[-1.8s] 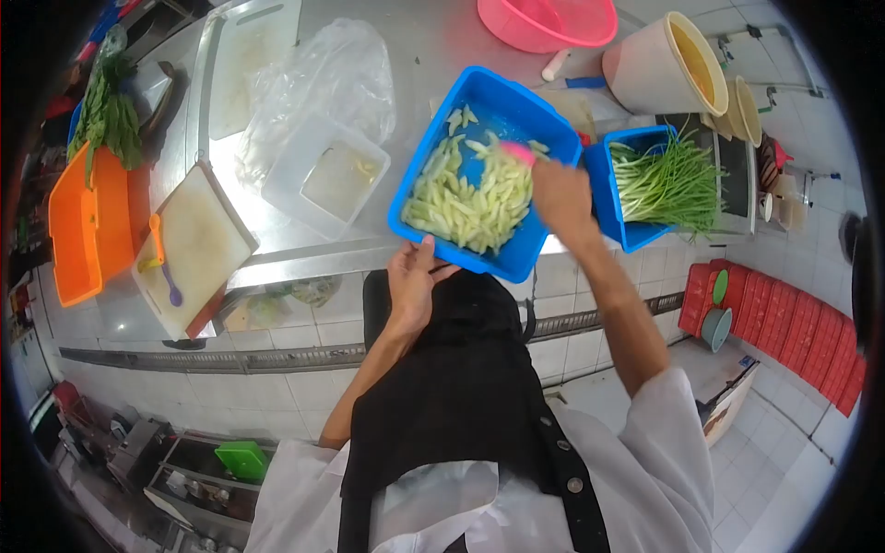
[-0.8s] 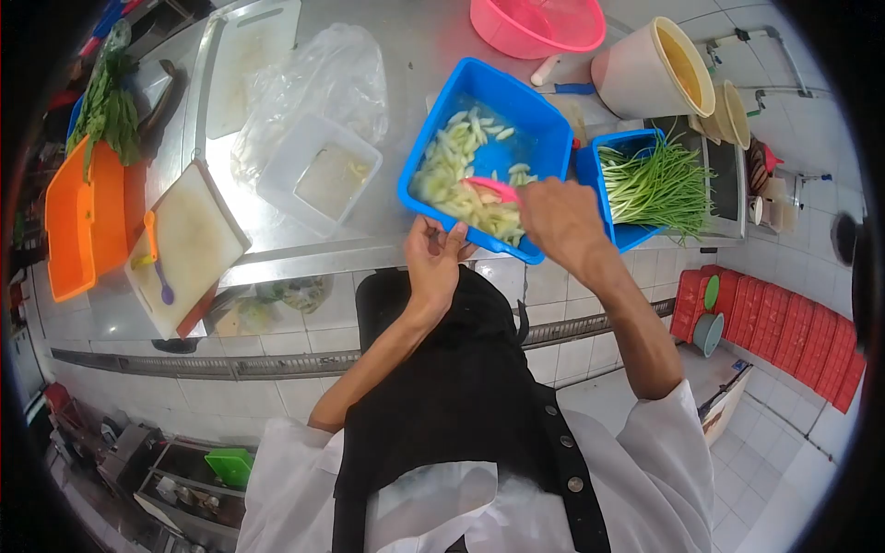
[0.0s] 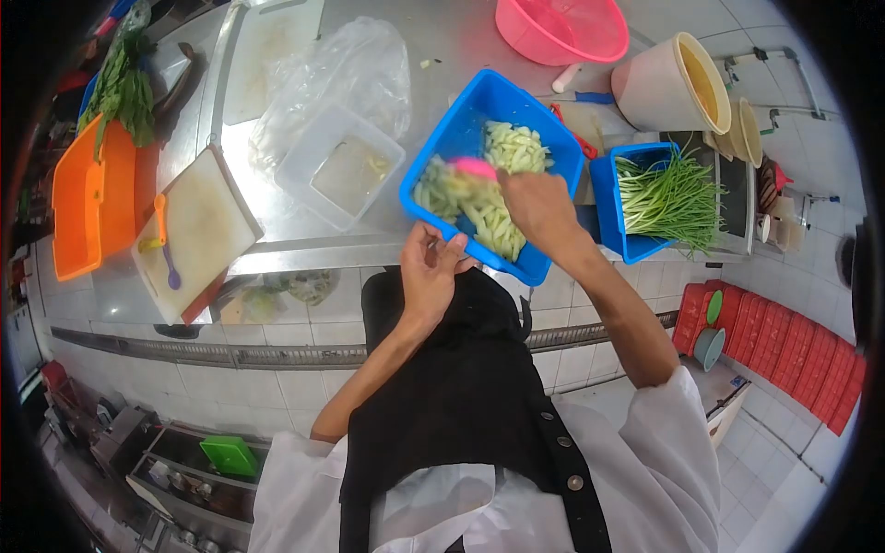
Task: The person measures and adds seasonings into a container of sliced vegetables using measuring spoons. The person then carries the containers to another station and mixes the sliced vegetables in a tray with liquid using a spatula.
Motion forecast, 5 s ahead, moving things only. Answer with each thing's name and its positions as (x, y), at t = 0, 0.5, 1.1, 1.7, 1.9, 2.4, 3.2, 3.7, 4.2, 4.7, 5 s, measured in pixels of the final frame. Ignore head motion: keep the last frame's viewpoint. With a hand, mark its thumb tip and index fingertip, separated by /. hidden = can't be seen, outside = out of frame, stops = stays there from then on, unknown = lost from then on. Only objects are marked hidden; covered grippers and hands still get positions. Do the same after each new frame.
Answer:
blue tray of sliced vegetables: (492, 176) (503, 175) (504, 165) (498, 170) (507, 153) (502, 163) (502, 152) (510, 150) (507, 156) (501, 162) (508, 158)
pink spatula: (483, 169) (505, 201) (532, 203) (483, 141) (515, 162) (546, 131) (493, 186) (521, 163) (534, 149) (533, 114) (487, 184)
left hand: (461, 237)/(454, 236) (475, 246)/(470, 243) (477, 232)/(468, 229) (464, 238)/(456, 238) (479, 219)/(471, 218) (477, 234)/(469, 233) (478, 220)/(471, 219) (487, 216)/(479, 211) (480, 227)/(473, 228) (472, 236)/(464, 232) (475, 222)/(467, 210)
right hand: (512, 192)/(512, 189) (537, 221)/(536, 223) (570, 228)/(567, 228) (504, 161)/(505, 158) (550, 178)/(553, 181) (567, 158)/(568, 161) (520, 199)/(523, 191) (556, 179)/(560, 180) (559, 159)/(562, 161) (555, 129)/(559, 131) (517, 183)/(520, 183)

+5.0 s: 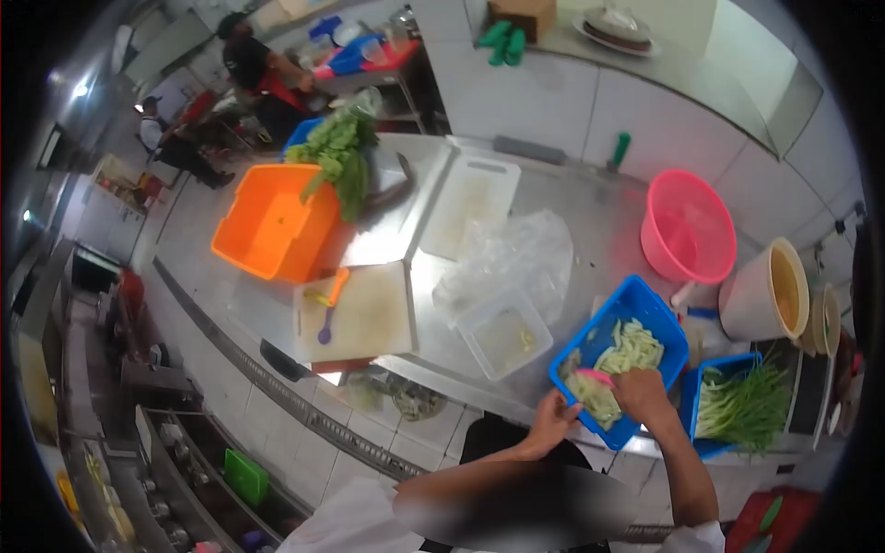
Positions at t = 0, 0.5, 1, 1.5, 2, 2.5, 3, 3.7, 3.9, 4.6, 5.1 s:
pink spatula: (599, 377) (626, 387) (632, 386) (623, 370) (628, 362) (647, 350) (649, 342) (638, 396) (661, 347) (632, 378) (692, 383)
left hand: (581, 403)/(578, 393) (594, 399)/(589, 384) (590, 404)/(584, 403) (590, 401)/(585, 401) (591, 409)/(582, 408) (583, 417)/(579, 407) (585, 412)/(580, 407) (588, 404)/(583, 398) (580, 413)/(576, 409) (573, 416)/(567, 409) (552, 406)/(550, 405)
right hand: (620, 382)/(622, 381) (639, 393)/(649, 390) (646, 388)/(651, 391) (646, 373)/(650, 373) (659, 358)/(660, 358) (672, 353)/(674, 357) (662, 333)/(663, 335) (641, 393)/(641, 391) (667, 327)/(667, 327) (643, 382)/(648, 381) (667, 357)/(679, 343)

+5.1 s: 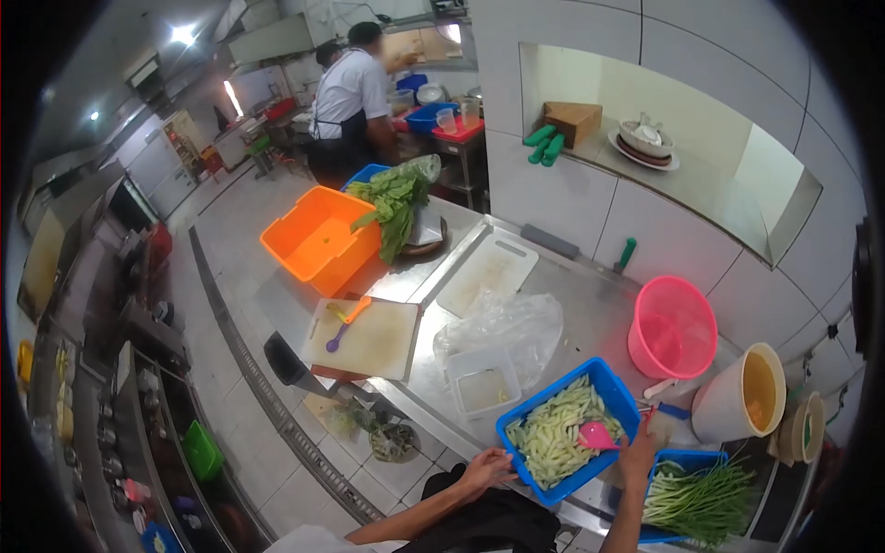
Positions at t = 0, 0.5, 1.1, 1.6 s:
blue tray of sliced vegetables: (570, 430) (547, 412) stops
left hand: (509, 455)/(508, 456) (489, 451)/(491, 447) (442, 534)/(457, 544) unknown
right hand: (627, 437)/(641, 427) (600, 403)/(604, 392) (579, 432)/(590, 420) (590, 414)/(592, 414)

